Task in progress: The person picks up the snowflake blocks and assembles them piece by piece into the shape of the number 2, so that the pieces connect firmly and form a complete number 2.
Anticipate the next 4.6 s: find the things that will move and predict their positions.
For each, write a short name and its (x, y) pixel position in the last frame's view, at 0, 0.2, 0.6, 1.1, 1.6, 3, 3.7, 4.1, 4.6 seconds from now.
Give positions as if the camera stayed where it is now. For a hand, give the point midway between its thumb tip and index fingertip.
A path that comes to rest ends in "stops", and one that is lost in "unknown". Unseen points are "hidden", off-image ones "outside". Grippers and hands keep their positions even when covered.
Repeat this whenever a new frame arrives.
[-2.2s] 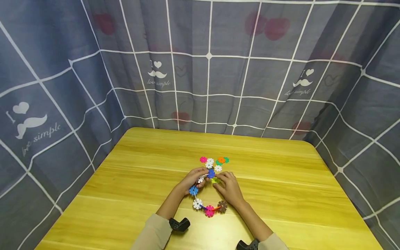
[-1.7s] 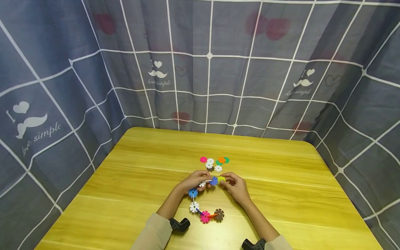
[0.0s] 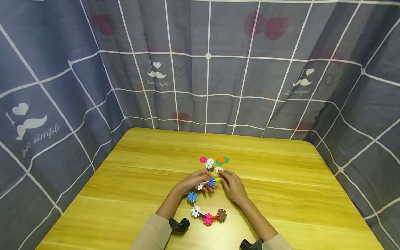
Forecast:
white snowflake block: (219, 169) (227, 178) (231, 176) (224, 175) (222, 179) (218, 173) stops
orange snowflake block: (221, 160) (221, 160) (221, 160) (221, 160) (221, 160) (221, 160) (223, 167) (226, 166) (226, 171)
green snowflake block: (226, 160) (226, 160) (226, 160) (226, 160) (226, 160) hidden (227, 171) hidden hidden
right hand: (219, 176) (223, 177) (230, 177) (224, 175) (222, 177) (222, 165) (221, 169) (224, 167) (226, 170)

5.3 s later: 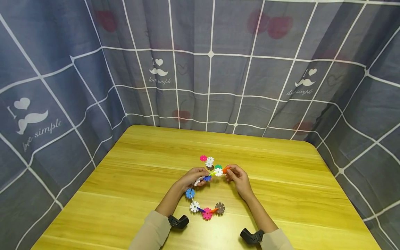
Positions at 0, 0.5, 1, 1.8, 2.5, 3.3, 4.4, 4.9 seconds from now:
multicolored snowflake block chain: (190, 194) (189, 194) (188, 194) (189, 203) stops
yellow snowflake block: (213, 173) (213, 176) (213, 180) (209, 181) stops
white snowflake block: (218, 172) (219, 175) (219, 179) (215, 179) stops
orange snowflake block: (226, 169) (226, 172) (225, 175) (220, 177) stops
green snowflake block: hidden hidden (230, 171) (238, 170) (244, 169) (226, 174) stops
right hand: (226, 171) (224, 175) (225, 179) (223, 172) (243, 169) (226, 174) (223, 178) (223, 176)

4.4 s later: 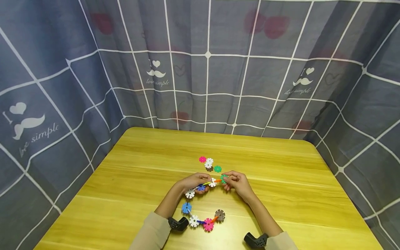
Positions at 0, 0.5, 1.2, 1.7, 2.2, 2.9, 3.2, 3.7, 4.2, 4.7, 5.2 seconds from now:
orange snowflake block: (218, 181) (219, 180) (219, 180) (219, 181) (219, 180) (218, 180) (219, 179) (221, 180) (217, 176) stops
green snowflake block: (224, 179) (224, 177) (224, 178) (225, 179) (225, 178) (223, 178) (224, 177) (224, 176) (222, 173) (219, 172) (221, 175)
white snowflake block: (208, 165) (208, 165) (208, 165) (208, 165) (208, 165) (208, 165) (208, 165) (208, 165) (208, 165) (208, 165) (231, 172)
white snowflake block: (209, 160) (209, 160) (209, 160) (209, 160) (209, 160) (209, 160) (209, 160) (209, 160) (209, 160) (209, 161) (223, 165)
right hand: (222, 179) (222, 177) (222, 178) (222, 178) (222, 178) (221, 178) (222, 176) (223, 176) (226, 170) (207, 164) (208, 168)

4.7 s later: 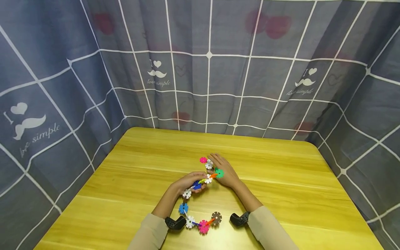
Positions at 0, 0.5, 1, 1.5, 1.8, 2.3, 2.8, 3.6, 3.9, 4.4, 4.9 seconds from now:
multicolored snowflake block chain: (184, 207) (184, 208) (187, 208) (189, 208) (191, 200) (211, 156) (221, 158) (232, 164) stops
yellow snowflake block: (202, 181) (204, 183) (208, 184) (211, 186) (214, 183) (228, 167) (225, 177) (226, 183) stops
white snowflake block: (208, 179) (210, 180) (214, 183) (217, 185) (220, 182) (232, 170) (223, 182) (222, 187) stops
orange snowflake block: (214, 176) (216, 178) (220, 181) (223, 183) (226, 182) (236, 174) (222, 188) (218, 190) stops
green snowflake block: (219, 173) (222, 176) (225, 179) (229, 183) (232, 182) (240, 179) (221, 195) (213, 196) stops
white snowflake block: (209, 166) (232, 173) (256, 181) (258, 180) (258, 180) (258, 180) (258, 180) (258, 180) (258, 180) (257, 180) (249, 184)
white snowflake block: (209, 162) (225, 166) (241, 170) (259, 175) stops
pink snowflake block: (203, 160) (210, 161) (251, 170) stops
left hand: (206, 180) (207, 183) (211, 185) (215, 187) (215, 181) (198, 166) (197, 164) (207, 165) (198, 170) (216, 191) (215, 190)
right hand: (207, 165) (209, 168) (249, 178) (225, 185) (228, 184) (235, 179) (220, 199) (218, 201) (240, 186) (257, 183) (248, 185)

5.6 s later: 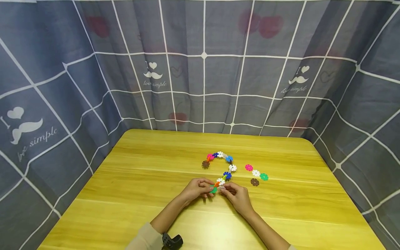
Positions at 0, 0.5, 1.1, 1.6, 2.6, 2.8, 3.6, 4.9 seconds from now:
green snowflake block: (214, 190) (214, 191) (214, 191) (212, 188) (210, 186) (209, 186) stops
brown snowflake block: (255, 182) (255, 182) (255, 182) (254, 181) (246, 188) (245, 190) (235, 188) (221, 188)
right hand: (220, 191) (218, 193) (218, 192) (252, 181) (245, 189) (242, 190) (236, 189) (220, 186)

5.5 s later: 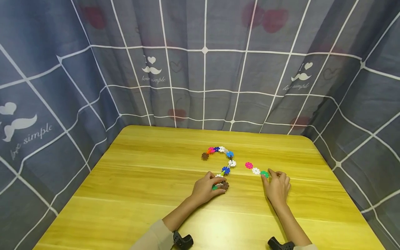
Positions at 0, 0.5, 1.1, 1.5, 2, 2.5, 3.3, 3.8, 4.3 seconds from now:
green snowflake block: (264, 174) (263, 174) (231, 182) (229, 182) (226, 184) stops
white snowflake block: (256, 171) (256, 171) (256, 171) (256, 171) (256, 171) (256, 171) (238, 177) (232, 182) (230, 182)
brown snowflake block: (225, 185) (223, 184) (221, 182) (221, 182) (220, 184) (219, 183) stops
right hand: (265, 175) (262, 175) (232, 184) (229, 185) (227, 187) (235, 178) (239, 176) (233, 182) (230, 181)

